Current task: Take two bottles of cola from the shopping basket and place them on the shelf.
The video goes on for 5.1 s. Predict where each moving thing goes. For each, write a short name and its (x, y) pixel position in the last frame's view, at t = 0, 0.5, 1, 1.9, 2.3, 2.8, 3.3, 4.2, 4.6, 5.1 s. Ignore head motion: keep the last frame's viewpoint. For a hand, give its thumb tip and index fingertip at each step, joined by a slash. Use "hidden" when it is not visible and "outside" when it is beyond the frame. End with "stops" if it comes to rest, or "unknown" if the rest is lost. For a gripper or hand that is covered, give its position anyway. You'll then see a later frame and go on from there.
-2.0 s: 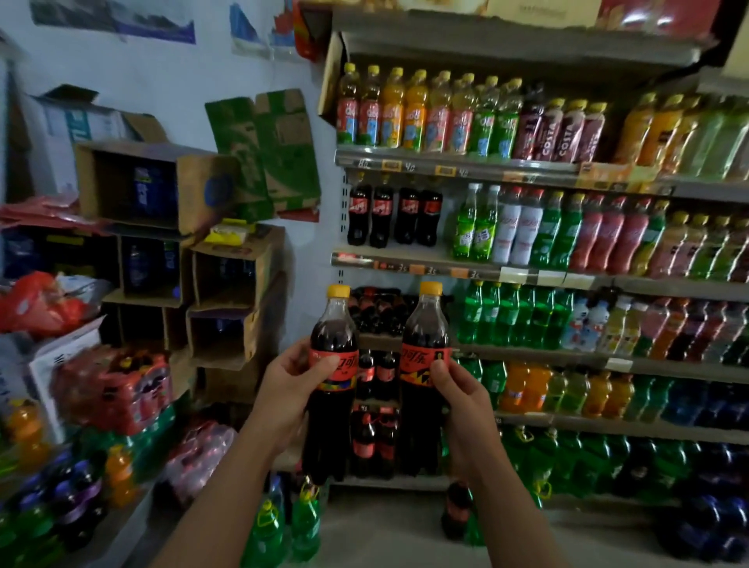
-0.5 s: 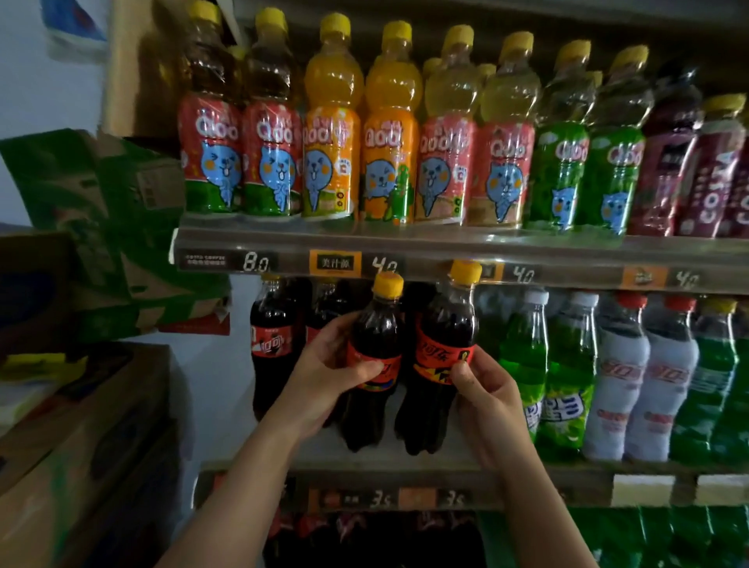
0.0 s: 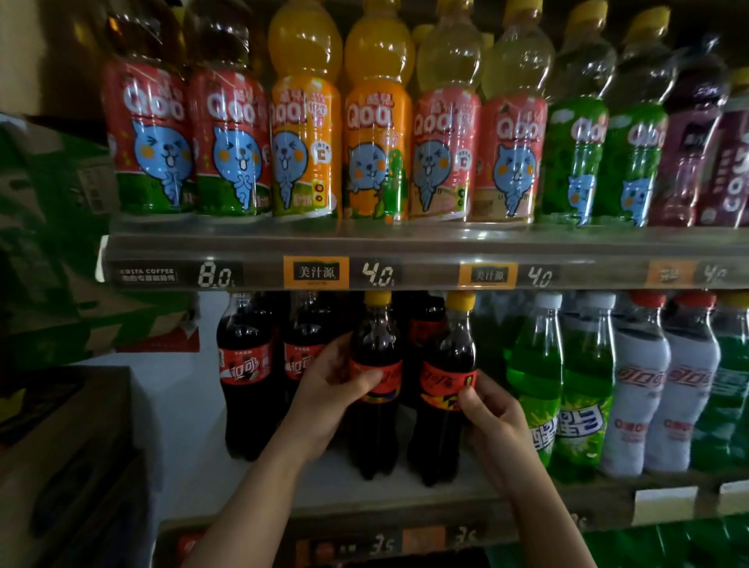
yellow-capped cola bottle: (376, 386) (376, 380) (381, 370) (382, 367) (382, 367) (383, 368) (384, 367) (383, 384) stops
yellow-capped cola bottle: (445, 388) (435, 374) (439, 369) (435, 364) (436, 363) (435, 362) (434, 361) (440, 376) stops
left hand: (383, 379)/(373, 337) (392, 376)/(369, 341) (396, 416)/(374, 376) (395, 409)/(371, 376) (395, 410)/(369, 376) (395, 408)/(367, 376) (396, 407)/(366, 375) outside unknown
right hand: (454, 388)/(441, 369) (435, 375)/(433, 353) (425, 415)/(441, 386) (428, 408)/(438, 378) (431, 410)/(441, 374) (432, 411)/(441, 377) (434, 414)/(439, 376) outside unknown

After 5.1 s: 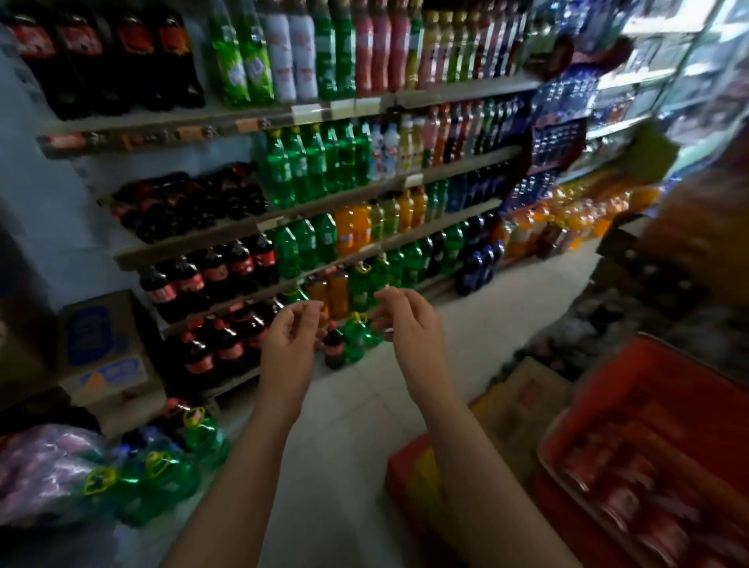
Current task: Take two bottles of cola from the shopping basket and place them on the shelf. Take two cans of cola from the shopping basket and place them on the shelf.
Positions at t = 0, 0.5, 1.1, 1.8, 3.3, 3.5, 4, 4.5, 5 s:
red cola can: (667, 527) (667, 527) (667, 527) (709, 552) outside outside (717, 337) (272, 374) outside
red cola can: (720, 554) (720, 554) (720, 554) outside outside outside outside (406, 349) (132, 362)
left hand: (312, 303)/(324, 306) (618, 368)/(624, 380) outside/(734, 468) (739, 525)/(712, 509) outside outside outside/(702, 301) (277, 361)/(247, 342) outside
right hand: (390, 292)/(373, 301) (725, 424)/(679, 422) outside outside outside outside outside (390, 323)/(380, 322) (107, 337)/(111, 332)

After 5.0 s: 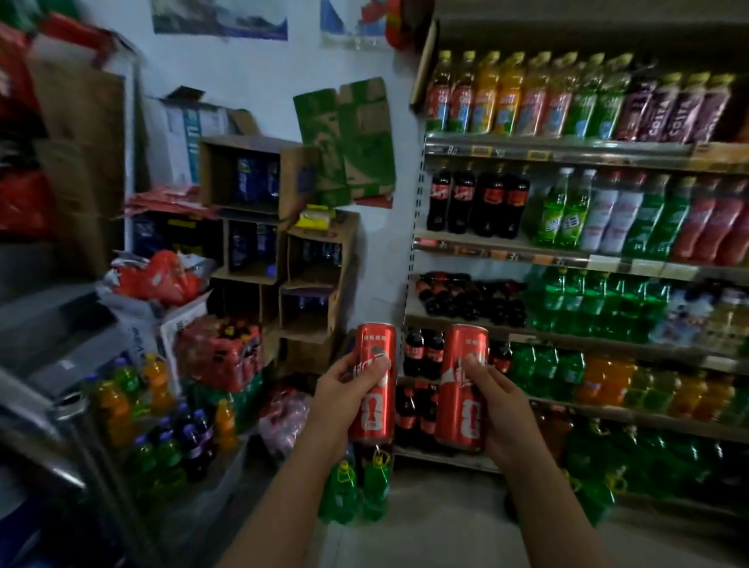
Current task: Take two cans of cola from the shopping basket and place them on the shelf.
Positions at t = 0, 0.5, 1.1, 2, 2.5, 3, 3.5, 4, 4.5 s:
red cola can: (373, 383) (405, 308) (430, 229) (433, 204) (437, 208) (436, 211) (437, 210) (438, 210) (445, 202)
red cola can: (462, 386) (459, 314) (462, 233) (459, 201) (458, 207) (460, 211) (460, 212) (462, 206) (464, 204)
left hand: (388, 367)/(369, 350) (416, 294)/(405, 288) (436, 218)/(429, 216) (438, 204)/(430, 193) (444, 211)/(433, 197) (441, 221)/(433, 209) (440, 222)/(435, 208) (437, 220)/(430, 205) (436, 220)/(438, 219)
right hand: (465, 366)/(457, 364) (462, 299)/(462, 301) (462, 222)/(462, 227) (460, 203)/(465, 199) (457, 210)/(463, 205) (455, 225)/(464, 211) (458, 226)/(463, 216) (468, 214)/(474, 206) (489, 230)/(483, 229)

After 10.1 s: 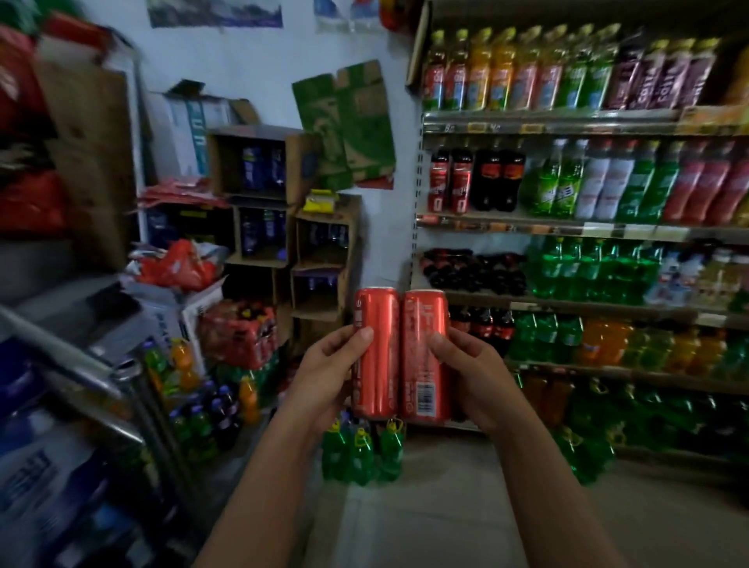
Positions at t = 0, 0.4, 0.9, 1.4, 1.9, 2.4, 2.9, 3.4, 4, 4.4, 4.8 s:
red cola can: (377, 353) (390, 325) (454, 282) (476, 230) (481, 192) (494, 183) (489, 189) (489, 194) stops
red cola can: (426, 356) (432, 326) (489, 281) (504, 228) (503, 193) (513, 186) (508, 191) (509, 195) stops
left hand: (372, 337)/(376, 329) (387, 307)/(395, 304) (455, 267)/(457, 263) (479, 213)/(478, 211) (483, 178)/(482, 177) (499, 171)/(498, 167) (497, 180)/(495, 174) (501, 185)/(488, 179) (498, 196)/(482, 184) stops
right hand: (428, 344)/(419, 331) (433, 311)/(425, 306) (491, 267)/(484, 265) (506, 212)/(500, 212) (502, 181)/(500, 179) (513, 175)/(511, 173) (505, 183)/(509, 177) (501, 190)/(516, 181) (503, 200)/(521, 187) stops

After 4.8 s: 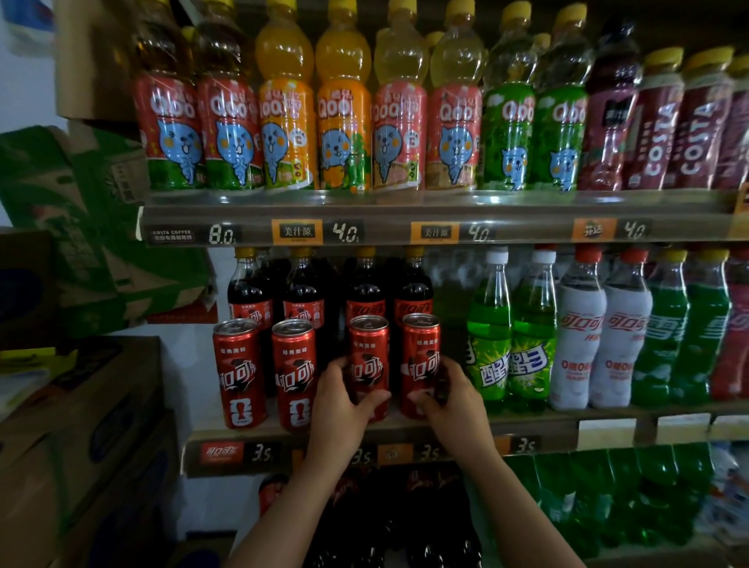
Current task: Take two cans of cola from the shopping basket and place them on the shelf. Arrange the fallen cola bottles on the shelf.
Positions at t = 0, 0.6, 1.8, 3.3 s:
left hand: (390, 388)/(350, 357) (394, 392)/(349, 359) (380, 405)/(352, 378) (302, 484)/(299, 486)
right hand: (410, 393)/(435, 357) (409, 393)/(434, 359) (410, 387)/(440, 357) (362, 471)/(361, 471)

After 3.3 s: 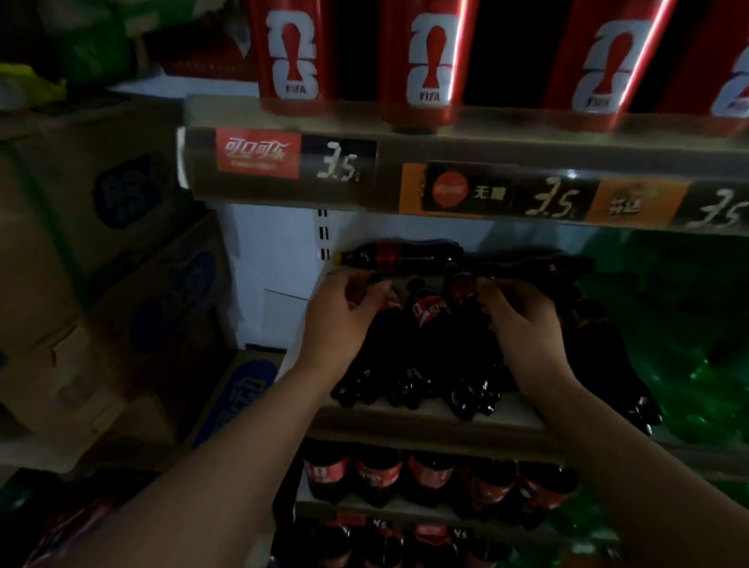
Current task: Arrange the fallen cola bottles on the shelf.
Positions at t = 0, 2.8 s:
dark red-labelled cola bottle: (401, 254) (418, 222)
dark red-labelled cola bottle: (532, 268) (497, 218)
left hand: (387, 282)/(382, 284) (447, 168)/(443, 157)
right hand: (484, 276)/(476, 280) (469, 219)/(473, 204)

